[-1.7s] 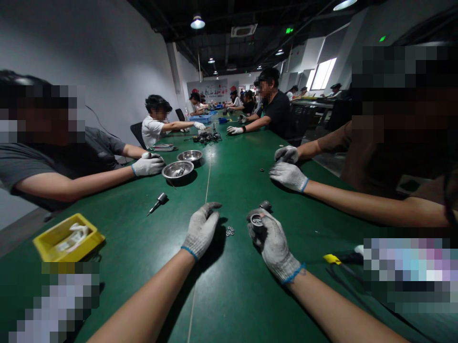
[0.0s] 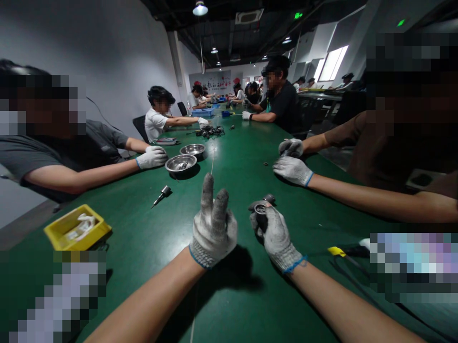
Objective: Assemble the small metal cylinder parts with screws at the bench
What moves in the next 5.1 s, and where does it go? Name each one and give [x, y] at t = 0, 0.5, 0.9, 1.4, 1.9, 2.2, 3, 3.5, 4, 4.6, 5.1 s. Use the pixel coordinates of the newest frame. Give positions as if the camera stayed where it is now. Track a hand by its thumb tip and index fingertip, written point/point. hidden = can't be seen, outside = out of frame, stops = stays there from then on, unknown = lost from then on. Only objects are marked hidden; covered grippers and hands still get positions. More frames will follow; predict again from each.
metal cylinder part with shaft: [261, 212] [260, 216] [254, 217] [245, 212] [180, 187] [175, 195] [173, 193] [174, 197] stops
metal cylinder part with shaft: [269, 199] [269, 199] [269, 199] [269, 199] [268, 204] [267, 201] [266, 203] [266, 205] [252, 205] [247, 208] [247, 209]
left hand: [225, 211]/[224, 195] [214, 207]/[208, 178] [229, 212]/[233, 206] [244, 219]/[239, 209] [184, 186]/[178, 187] [179, 194]/[173, 196] [176, 193]/[170, 192] [197, 196]/[198, 193] [224, 217]/[227, 215] [227, 228]/[229, 225] [230, 226]/[231, 228]
right hand: [265, 201]/[250, 212] [261, 203]/[248, 213] [254, 206]/[247, 217] [248, 209]/[239, 215] [268, 200]/[268, 198] [265, 204]/[270, 195] [265, 210]/[267, 195] [260, 205]/[262, 198] [249, 206]/[252, 195] [244, 211]/[243, 198] [241, 213]/[244, 204]

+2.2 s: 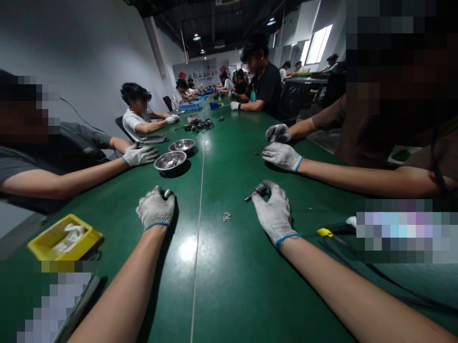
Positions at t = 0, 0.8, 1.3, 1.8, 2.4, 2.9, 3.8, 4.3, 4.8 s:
metal cylinder part with shaft: [259, 191] [259, 193] [258, 195] [244, 197] [239, 199] [240, 201] [236, 204] [235, 208] [236, 208]
left hand: [171, 193]/[166, 196] [168, 192]/[162, 192] [189, 193]/[191, 190] [218, 211]/[221, 209] [223, 221]/[224, 219] [225, 219]/[226, 221] [220, 202]/[221, 203] [230, 207]/[235, 207] [231, 206]/[233, 208]
right hand: [257, 193]/[262, 184] [258, 199]/[260, 185] [253, 196]/[255, 189] [242, 198]/[244, 186] [237, 203]/[235, 191] [234, 205]/[237, 196] [232, 213]/[230, 199] [234, 215]/[226, 201] [233, 215]/[227, 202]

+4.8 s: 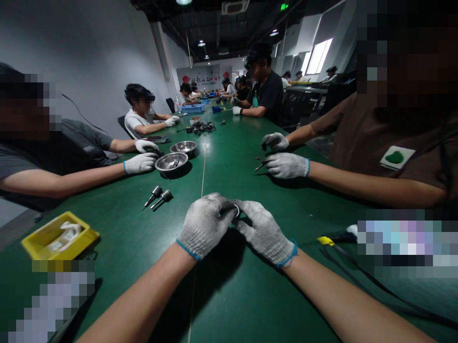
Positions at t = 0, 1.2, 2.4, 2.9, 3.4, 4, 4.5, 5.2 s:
left hand: [231, 210]/[234, 211] [235, 216]/[243, 207] [222, 218]/[227, 216] [221, 213]/[225, 215] [234, 209]/[238, 210] [233, 211]/[237, 212] [235, 218]/[241, 210] [234, 217]/[241, 210]
right hand: [233, 219]/[228, 205] [235, 216]/[234, 204] [237, 210]/[240, 202] [231, 214]/[238, 206] [232, 217]/[240, 210] stops

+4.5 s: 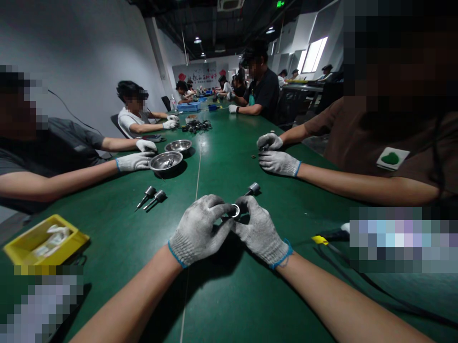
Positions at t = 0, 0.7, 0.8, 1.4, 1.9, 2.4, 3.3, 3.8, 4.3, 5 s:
left hand: [229, 219]/[235, 210] [228, 217]/[236, 210] [228, 218]/[235, 210] [225, 218]/[234, 212] [224, 217]/[230, 216] [224, 219]/[231, 217] [224, 220]/[229, 221] [223, 223]/[229, 216] [226, 226]/[230, 224] [225, 224]/[229, 224]

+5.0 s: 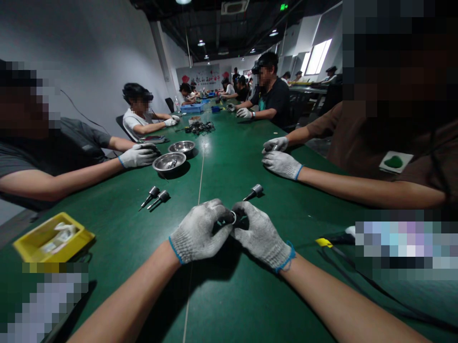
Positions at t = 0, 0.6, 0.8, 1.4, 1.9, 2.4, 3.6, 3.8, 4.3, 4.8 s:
metal cylinder part with shaft: [235, 217] [232, 216] [233, 215] [239, 212] [244, 214] stops
small silver screw: hidden hidden hidden hidden hidden hidden [231, 212] [232, 212] [231, 211] [222, 205]
left hand: [227, 225]/[232, 225] [224, 223]/[228, 224] [221, 219]/[226, 218] [219, 211]/[222, 207] [225, 213]/[228, 215] [226, 214]/[230, 215] [225, 213]/[229, 214] [225, 214]/[229, 215] [225, 214]/[229, 214] [217, 207]/[220, 209]
right hand: [231, 225]/[231, 213] [229, 224]/[231, 213] [229, 219]/[231, 211] [229, 214]/[232, 206] [228, 216]/[228, 212] [229, 215]/[229, 217] [229, 211]/[231, 217] [228, 212]/[231, 217] [228, 212]/[232, 217] [225, 215]/[234, 218]

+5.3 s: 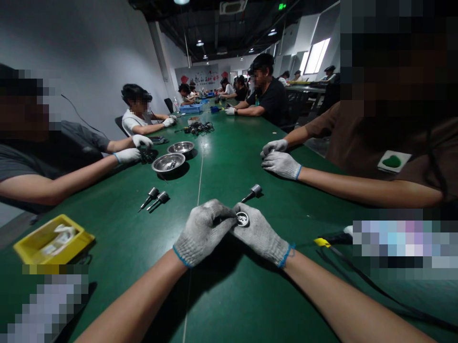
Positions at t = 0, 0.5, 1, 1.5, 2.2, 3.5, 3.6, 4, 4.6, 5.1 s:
metal cylinder part with shaft: [242, 219] [243, 222] [244, 222] [242, 221] [245, 205] [241, 214] stops
left hand: [234, 219]/[238, 218] [237, 222]/[243, 223] [239, 222]/[245, 223] [234, 213]/[232, 209] [222, 223]/[226, 221] [236, 213]/[240, 213] [236, 213]/[241, 213] [237, 215]/[243, 213] [238, 214]/[243, 214] [241, 214]/[234, 213]
right hand: [229, 227]/[233, 224] [226, 227]/[234, 227] [228, 227]/[230, 226] [228, 225]/[230, 222] [235, 207]/[236, 196] [232, 220]/[231, 209] [233, 219]/[231, 210] [233, 219]/[231, 211] stops

